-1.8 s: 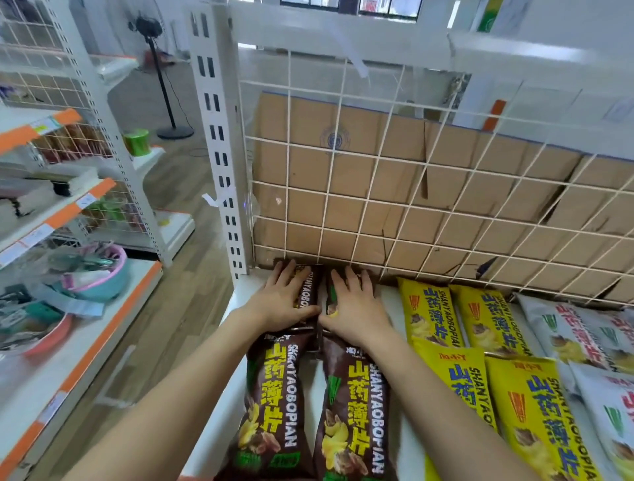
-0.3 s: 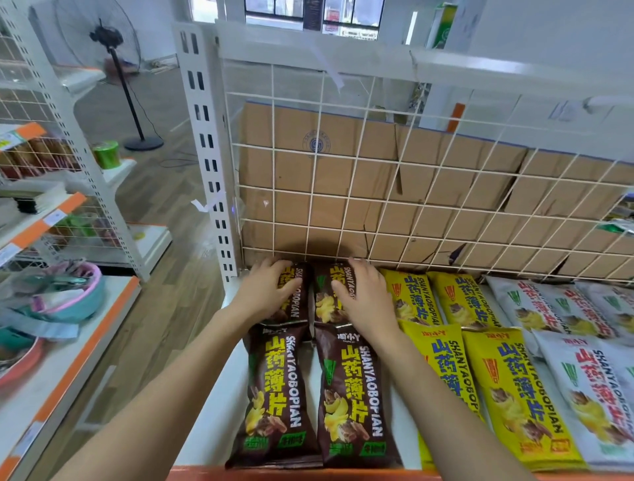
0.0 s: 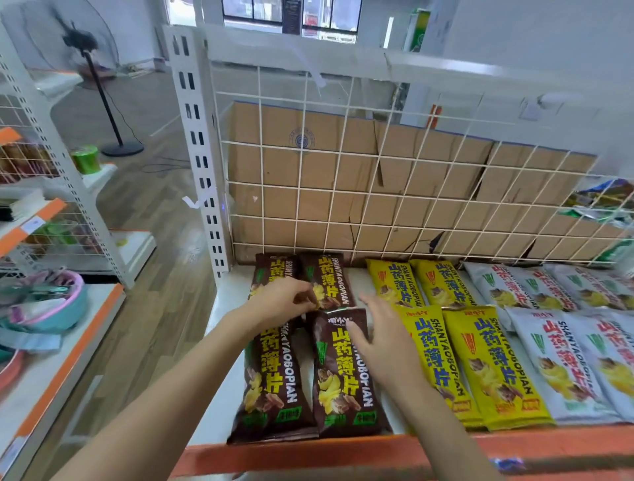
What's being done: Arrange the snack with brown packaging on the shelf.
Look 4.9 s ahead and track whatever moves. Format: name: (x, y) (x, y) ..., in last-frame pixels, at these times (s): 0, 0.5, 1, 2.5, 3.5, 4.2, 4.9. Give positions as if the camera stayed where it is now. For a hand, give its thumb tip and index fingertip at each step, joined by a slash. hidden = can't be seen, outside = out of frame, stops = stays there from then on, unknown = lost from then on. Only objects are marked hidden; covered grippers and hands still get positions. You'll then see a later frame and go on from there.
brown yam chip bag: (274, 377) (274, 377) (274, 377) (268, 366) (276, 372) (274, 374) (274, 359)
brown yam chip bag: (345, 373) (343, 359) (338, 362) (337, 375) (335, 370) (340, 372) (342, 372)
left hand: (316, 302)/(316, 299) (318, 300)/(324, 299) (316, 303)/(321, 300) (264, 302)/(266, 304) (293, 373)/(293, 319) (302, 396)/(292, 323) (315, 417)/(293, 351)
right hand: (345, 317)/(353, 289) (307, 388)/(339, 338) (307, 399)/(353, 337) (228, 413)/(270, 331) (306, 376)/(343, 320) (314, 306)/(309, 296) (288, 299)/(292, 303)

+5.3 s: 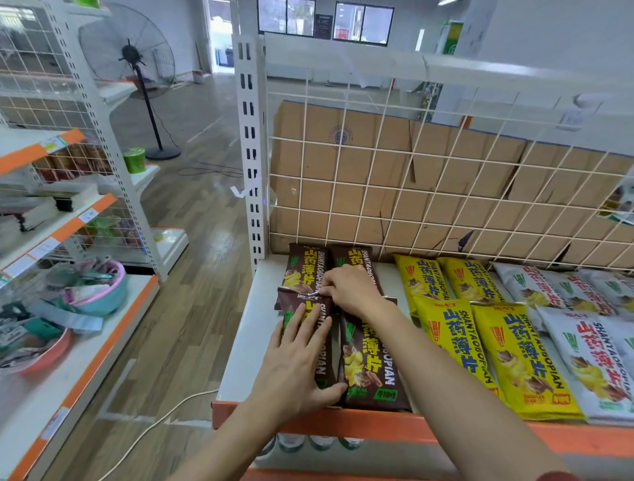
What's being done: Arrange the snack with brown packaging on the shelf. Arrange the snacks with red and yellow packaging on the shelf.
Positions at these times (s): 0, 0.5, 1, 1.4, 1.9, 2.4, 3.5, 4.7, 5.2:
left hand: (347, 384)/(328, 323) (334, 359)/(326, 301) (326, 346)/(314, 303) (433, 430)/(396, 362) (600, 437)/(554, 372) outside outside outside outside
right hand: (318, 283)/(321, 288) (340, 293)/(343, 275) (480, 368)/(479, 334) outside outside outside outside outside outside

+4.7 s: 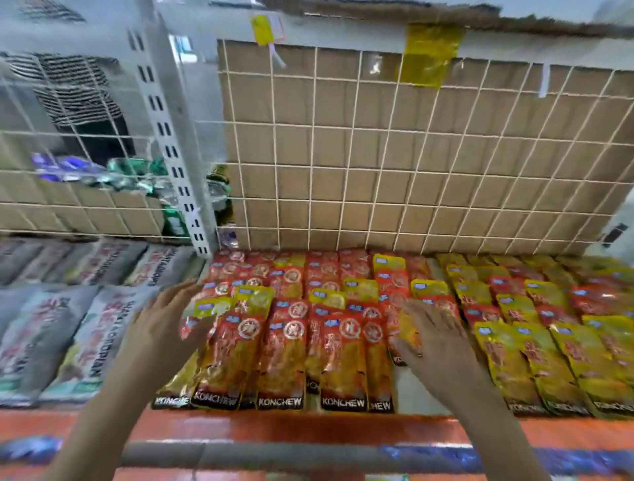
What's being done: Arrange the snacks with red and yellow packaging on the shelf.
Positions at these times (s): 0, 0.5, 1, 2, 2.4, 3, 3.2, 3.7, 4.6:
yellow Konchew snack packet: (206, 315) (206, 315) (211, 311) (216, 262) (279, 296) (479, 331) (580, 344) outside (598, 368)
yellow Konchew snack packet: (251, 303) (251, 303) (247, 300) (282, 251) (410, 296) outside outside outside outside
left hand: (222, 315)/(203, 291) (216, 305)/(218, 283) (219, 300)/(217, 296) (210, 239)/(205, 242) (271, 252)/(269, 253) (465, 282)/(459, 282) (550, 301)/(557, 300) (617, 311)/(631, 308) (569, 312)/(558, 293)
right hand: (392, 335)/(396, 308) (270, 296)/(271, 269) (249, 304)/(261, 286) (324, 232)/(322, 236) (433, 274)/(435, 278) outside outside outside (604, 290)/(593, 269)

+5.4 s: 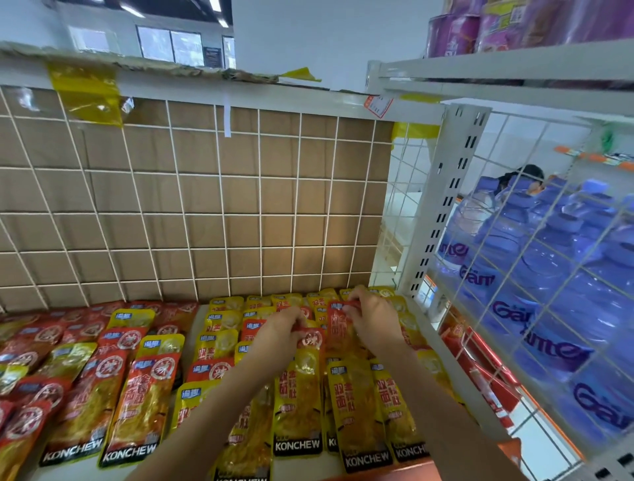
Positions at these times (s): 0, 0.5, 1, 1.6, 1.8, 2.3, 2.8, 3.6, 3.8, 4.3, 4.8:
red Konchew snack packet: (305, 352) (296, 322) (193, 383) outside outside (52, 446) (70, 434) stops
red Konchew snack packet: (342, 329) (353, 310) (356, 372) (222, 420) (165, 425) (125, 443) (131, 427) stops
yellow Konchew snack packet: (131, 318) (131, 318) (131, 318) (131, 318) (131, 318) (131, 318) (131, 318) (131, 318) (132, 317) (106, 288) (27, 314)
yellow Konchew snack packet: (160, 345) (160, 345) (160, 345) (160, 345) (160, 345) (160, 345) (160, 345) (160, 345) (158, 338) (146, 302) (202, 333)
left hand: (302, 326)/(304, 326) (280, 288)/(283, 288) (185, 327)/(192, 326) outside outside (75, 374)/(71, 371) (93, 385)/(106, 375) (128, 315)/(127, 305) (126, 310)/(121, 310) (96, 260)/(96, 260) (23, 274)/(14, 282)
right hand: (343, 303)/(349, 300) (363, 282)/(369, 283) (360, 328)/(361, 327) (226, 362)/(223, 363) (178, 368)/(171, 370) (135, 381)/(133, 381) (122, 392)/(137, 387) (164, 338)/(178, 325) (163, 325)/(175, 318) (168, 273)/(165, 277) (217, 291)/(217, 286)

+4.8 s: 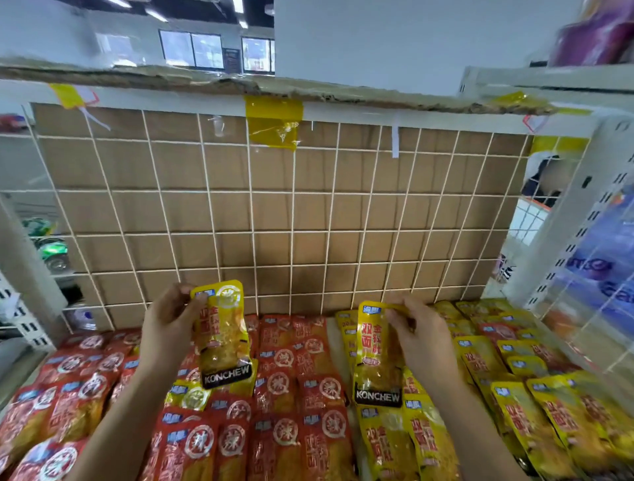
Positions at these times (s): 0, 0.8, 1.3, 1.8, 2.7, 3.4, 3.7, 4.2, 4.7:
yellow Konchew snack packet: (221, 334) (387, 400) (489, 435) (500, 444) (503, 432) stops
yellow Konchew snack packet: (379, 354) (585, 456) (566, 430) (534, 435) stops
red Konchew snack packet: hidden (499, 330) (499, 330) (499, 330) (499, 330) (496, 330) (511, 321) (521, 294) (436, 328)
red Konchew snack packet: hidden hidden hidden hidden (578, 361) (578, 361) (578, 342) (609, 336) (628, 370)
left hand: (202, 294)/(202, 303) (369, 350)/(371, 356) (451, 382)/(456, 379) (460, 387)/(465, 374) (498, 324)/(487, 312) (489, 326)/(484, 318) (498, 305)/(498, 304) (495, 269)/(497, 272) (403, 288)/(414, 289)
right hand: (387, 311)/(384, 306) (592, 407)/(584, 395) (560, 379)/(557, 376) (513, 389)/(519, 386) (571, 356)/(567, 355) (567, 345)/(565, 348) (580, 330)/(579, 331) (608, 307)/(610, 310) (614, 323)/(621, 322)

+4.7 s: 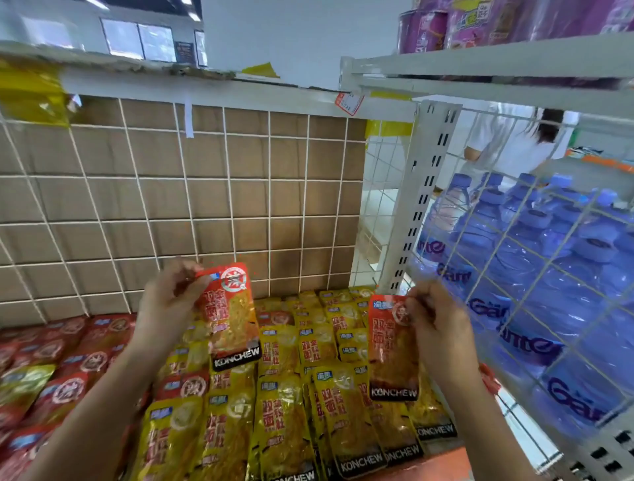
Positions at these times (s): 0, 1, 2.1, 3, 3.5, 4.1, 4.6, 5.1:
red Konchew snack packet: (230, 317) outside outside outside outside stops
red Konchew snack packet: (393, 347) (126, 445) outside outside outside stops
yellow Konchew snack packet: (19, 385) (19, 385) (19, 385) (19, 385) (19, 385) (18, 382) outside outside
left hand: (208, 277)/(209, 277) outside outside outside outside outside outside outside
right hand: (407, 302)/(406, 300) (149, 371)/(131, 378) outside outside (28, 373)/(55, 348) (21, 377)/(48, 359) (19, 319)/(39, 314) outside

